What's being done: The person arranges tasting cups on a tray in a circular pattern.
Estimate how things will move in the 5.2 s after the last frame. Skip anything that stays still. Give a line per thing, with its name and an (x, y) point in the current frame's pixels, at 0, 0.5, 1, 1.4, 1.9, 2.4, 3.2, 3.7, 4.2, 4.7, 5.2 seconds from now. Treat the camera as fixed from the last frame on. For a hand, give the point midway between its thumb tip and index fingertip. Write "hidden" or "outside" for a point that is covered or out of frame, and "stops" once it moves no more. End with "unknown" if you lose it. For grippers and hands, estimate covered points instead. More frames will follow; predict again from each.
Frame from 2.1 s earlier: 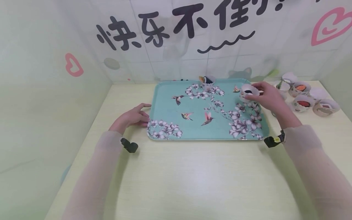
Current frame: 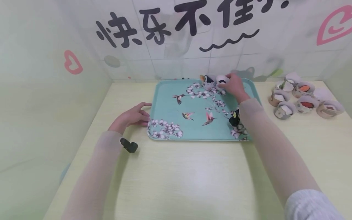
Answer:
left hand: (146, 111) (146, 111) (146, 111) (146, 112) (146, 112) (146, 111) (157, 111) (158, 115) unknown
right hand: (217, 81) (216, 80) (220, 81) (222, 83) (225, 88) (234, 92) (252, 95) (258, 95) (268, 96) (276, 97) (285, 100)

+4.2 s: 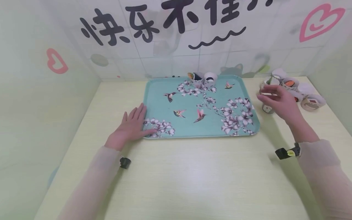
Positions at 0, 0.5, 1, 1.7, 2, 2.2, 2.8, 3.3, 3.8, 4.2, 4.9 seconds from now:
right hand: (255, 92) (262, 94) (271, 96) (274, 97) (273, 97) (274, 97) (280, 97) (277, 100) (271, 102) (268, 101) (267, 102)

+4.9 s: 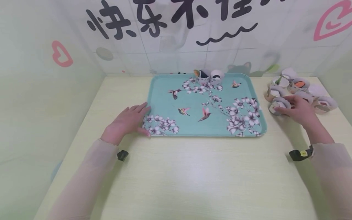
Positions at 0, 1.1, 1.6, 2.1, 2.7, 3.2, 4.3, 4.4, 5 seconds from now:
gray-green cup with white piece inside: (279, 106) (279, 101) (275, 98) (270, 98) (266, 98) (262, 97) (252, 90) (251, 89) (240, 85)
right hand: (275, 103) (276, 96) (271, 95) (265, 94) (260, 94) (256, 92) (246, 86) (244, 85) (233, 81)

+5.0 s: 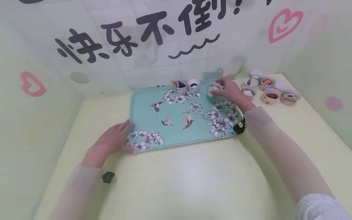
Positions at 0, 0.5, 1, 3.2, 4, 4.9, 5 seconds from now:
gray-green cup with white piece inside: (215, 90) (207, 90) (205, 92) stops
right hand: (209, 86) (202, 87) (199, 90) (215, 87) (228, 85) (243, 82) (243, 82)

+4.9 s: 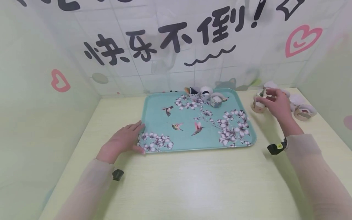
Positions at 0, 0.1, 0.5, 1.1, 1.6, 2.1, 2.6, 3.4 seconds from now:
tan cup with white piece inside: (259, 106) (259, 106) (259, 106) (259, 106) (260, 105) (260, 105) (258, 105) (248, 104)
right hand: (256, 93) (257, 92) (257, 95) (258, 98) (257, 101) (256, 102) (252, 102) (241, 102)

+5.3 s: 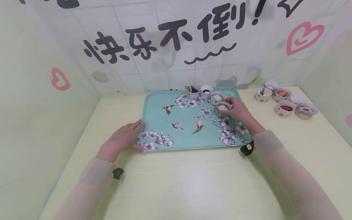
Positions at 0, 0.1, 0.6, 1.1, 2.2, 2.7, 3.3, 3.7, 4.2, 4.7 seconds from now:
patterned cup with red piece inside: (285, 108) (285, 108) (285, 108) (285, 108) (285, 108) (285, 108) (285, 108) (285, 108) (284, 108) (277, 107)
right hand: (217, 107) (216, 107) (217, 107) (224, 104) (258, 105) (271, 111) (281, 110) (281, 105) (281, 103) (275, 104)

